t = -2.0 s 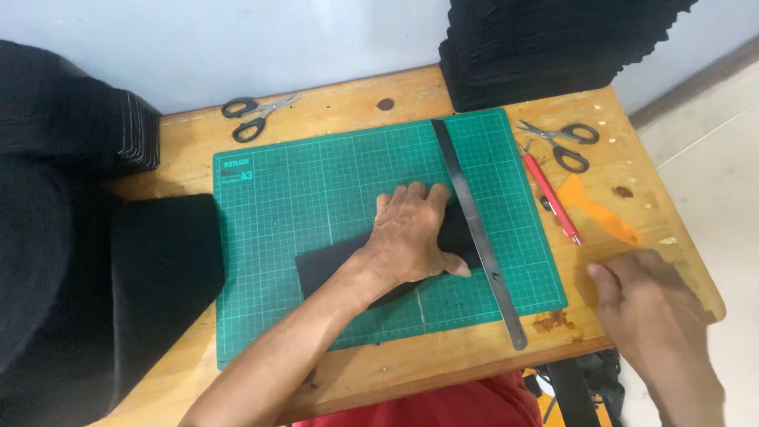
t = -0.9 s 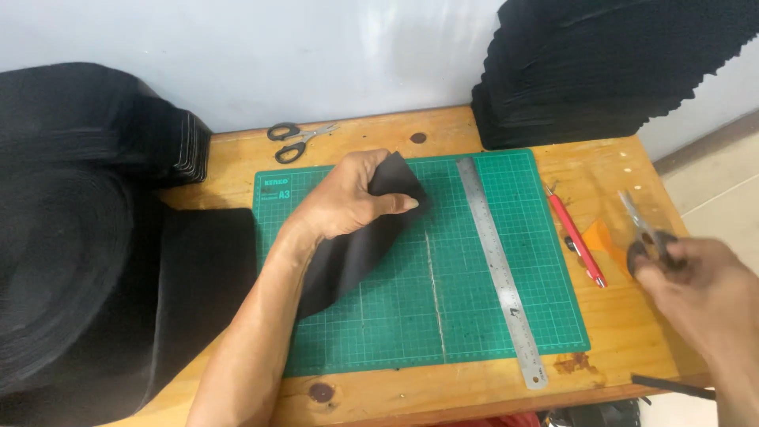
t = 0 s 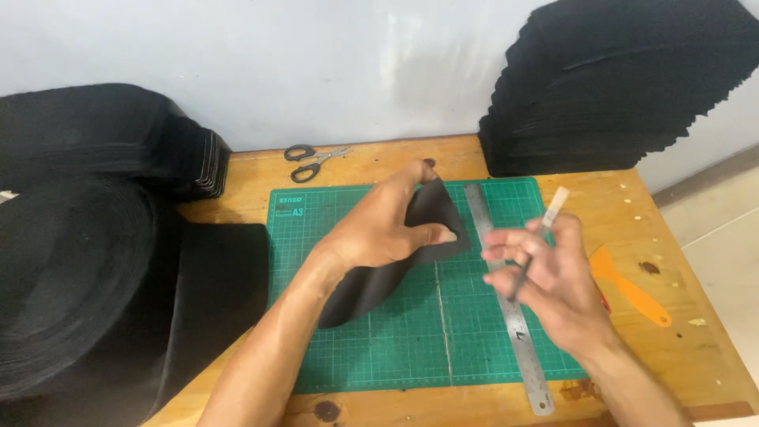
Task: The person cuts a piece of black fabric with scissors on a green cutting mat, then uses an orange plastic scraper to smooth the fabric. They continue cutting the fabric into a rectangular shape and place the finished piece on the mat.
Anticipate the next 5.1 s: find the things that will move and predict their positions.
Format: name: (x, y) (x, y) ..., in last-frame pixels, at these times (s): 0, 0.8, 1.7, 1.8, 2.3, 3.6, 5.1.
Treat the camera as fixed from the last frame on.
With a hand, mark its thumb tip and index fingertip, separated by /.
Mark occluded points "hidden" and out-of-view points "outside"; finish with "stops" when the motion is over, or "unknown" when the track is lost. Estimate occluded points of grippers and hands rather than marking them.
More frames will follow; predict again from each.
black fabric piece: (389, 270) (403, 240) (437, 246) (437, 246) (425, 246) (396, 266) (373, 161)
black-handled scissors: (537, 241) (479, 197) (463, 218) (463, 219) (478, 203) (473, 206) (449, 233)
left hand: (450, 234)/(433, 190) (433, 178)/(416, 194) (447, 180)/(432, 192) (447, 181)/(432, 192) (450, 189)/(453, 195) (443, 243)/(427, 209) (409, 181)/(395, 165)
right hand: (514, 262)/(528, 230) (468, 213)/(460, 220) (451, 227)/(441, 240) (453, 228)/(450, 244) (473, 222)/(449, 216) (453, 228)/(477, 212) (451, 253)/(444, 261)

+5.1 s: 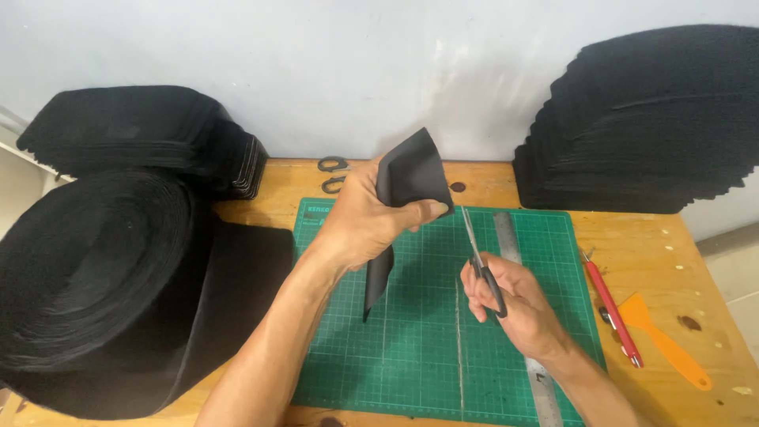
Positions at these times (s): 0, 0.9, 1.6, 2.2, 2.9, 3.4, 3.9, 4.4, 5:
black fabric piece: (409, 184) (419, 190) (422, 194) (427, 199) (433, 199) (437, 202) (439, 205) (438, 207) (434, 275)
black-handled scissors: (479, 264) (475, 264) (481, 264) (478, 263) (483, 263) (487, 263) (484, 258) (484, 259) (520, 243)
left hand: (443, 207)/(430, 190) (455, 216)/(449, 193) (460, 219)/(453, 196) (464, 225)/(460, 208) (458, 217)/(437, 225) (463, 221)/(442, 229) (465, 226)/(445, 234) (464, 233)/(459, 230) (481, 255)/(477, 238)
right hand: (478, 285)/(469, 291) (472, 283)/(469, 299) (476, 283)/(473, 300) (470, 278)/(479, 302) (478, 280)/(471, 294) (482, 280)/(474, 293) (475, 274)/(483, 298) (470, 276)/(477, 297) (488, 261)/(500, 253)

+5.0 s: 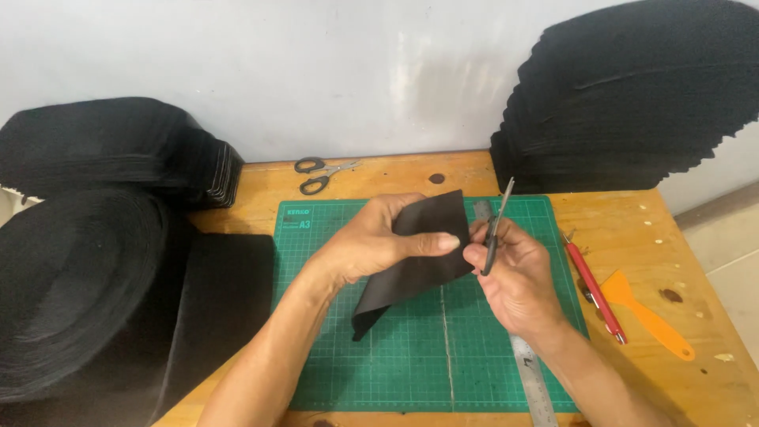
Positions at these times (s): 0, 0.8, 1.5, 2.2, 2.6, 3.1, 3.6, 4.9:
black fabric piece: (412, 268) (374, 259) (373, 263) (375, 266) (375, 264) (374, 267) (375, 268) (380, 266)
black-handled scissors: (496, 229) (458, 255) stops
left hand: (454, 245)/(451, 227) (407, 213)/(398, 208) (409, 218)/(405, 209) (411, 220)/(413, 203) (411, 218)/(413, 199) (413, 220)/(414, 203) (412, 214)/(417, 206) (414, 207)/(418, 198)
right hand: (466, 250)/(477, 240) (454, 277)/(448, 289) (448, 284)/(450, 295) (442, 284)/(445, 297) (437, 283)/(447, 299) (443, 282)/(447, 297) stops

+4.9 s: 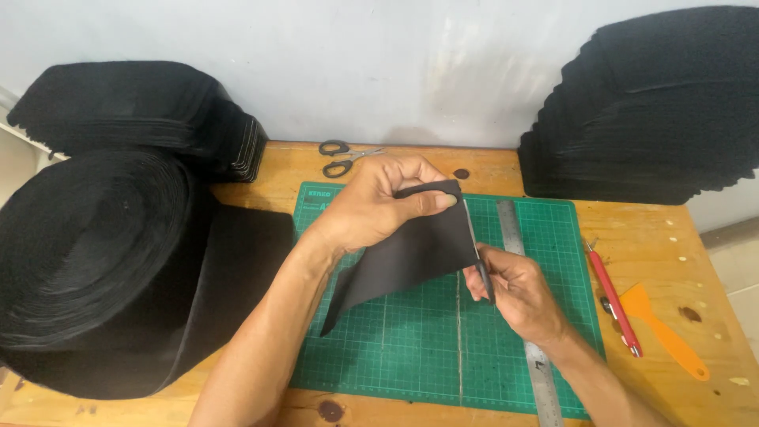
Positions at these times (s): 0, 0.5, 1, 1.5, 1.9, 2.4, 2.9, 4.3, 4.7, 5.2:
black fabric piece: (406, 256) (409, 256) (412, 260) (413, 267) (415, 267) (407, 247) (397, 232) (396, 248) (394, 254) (395, 255)
black-handled scissors: (479, 256) (484, 257) (483, 253) (484, 255) (483, 255) (510, 234) (600, 199) (479, 253) (470, 259) (480, 251)
left hand: (447, 200)/(451, 192) (442, 196)/(449, 197) (452, 202)/(460, 201) (455, 207)/(462, 208) (454, 207)/(462, 209) (434, 189)/(438, 190) (425, 194)/(403, 177) (435, 204)/(429, 189) stops
right hand: (468, 274)/(471, 292) (469, 280)/(468, 290) (465, 277)/(470, 290) (467, 282)/(467, 289) (469, 272)/(470, 286) (509, 251)/(493, 267) (610, 226)/(539, 219) (472, 269)/(469, 282) (459, 277)/(461, 291) (471, 266)/(468, 283)

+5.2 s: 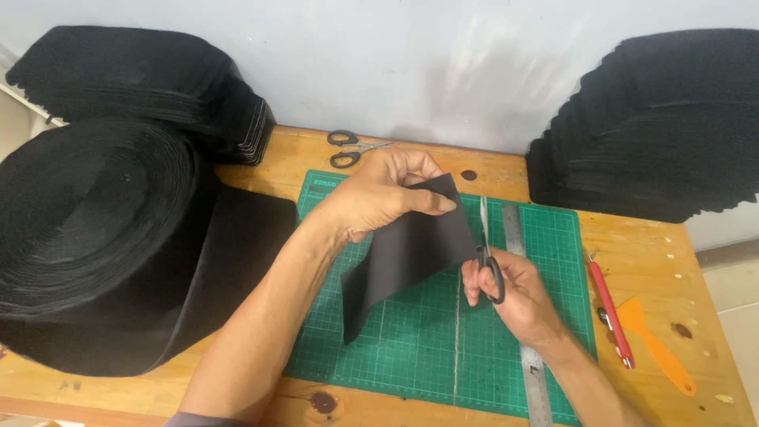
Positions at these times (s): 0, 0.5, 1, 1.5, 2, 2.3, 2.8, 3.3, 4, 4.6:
black fabric piece: (403, 251) (408, 281) (419, 266) (426, 245) stops
black-handled scissors: (487, 254) (495, 243) (507, 236) (506, 239) (494, 254) (492, 253) (498, 257) (490, 252) stops
left hand: (449, 206)/(447, 191) (465, 237)/(467, 210) (469, 242)/(461, 233) (482, 224)/(478, 213) (476, 222)/(475, 215) (480, 223)/(479, 211) (481, 230)/(479, 216) stops
right hand: (477, 268)/(472, 285) (473, 262)/(490, 247) (485, 255)/(515, 243) (501, 254)/(488, 265) (486, 273)/(480, 284) (483, 271)/(480, 284) (487, 272)/(477, 285) (476, 271)/(481, 291) stops

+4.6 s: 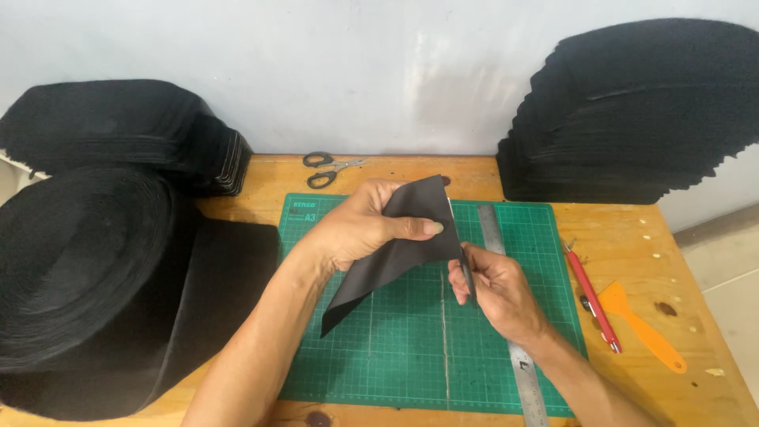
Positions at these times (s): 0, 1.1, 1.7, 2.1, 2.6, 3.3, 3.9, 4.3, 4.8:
black fabric piece: (396, 255) (397, 252) (396, 254) (398, 262) (401, 260) (412, 224) (413, 258) (437, 232) (445, 219)
black-handled scissors: (463, 255) (463, 258) (462, 258) (468, 264) (478, 237) (497, 224) (511, 219) (541, 193) (553, 190)
left hand: (444, 234)/(443, 217) (440, 214)/(438, 217) (439, 217)/(435, 220) (444, 226)/(438, 227) (446, 219)/(437, 222) (419, 175)/(414, 179) (395, 264)/(400, 244) (373, 240)/(372, 233) (346, 213)/(373, 206)
right hand: (449, 272)/(457, 292) (448, 275)/(455, 296) (449, 271)/(456, 291) (452, 277)/(457, 291) (475, 254)/(467, 273) (491, 236)/(482, 258) (488, 245)/(519, 212) (519, 221)/(559, 198) (531, 216)/(571, 196)

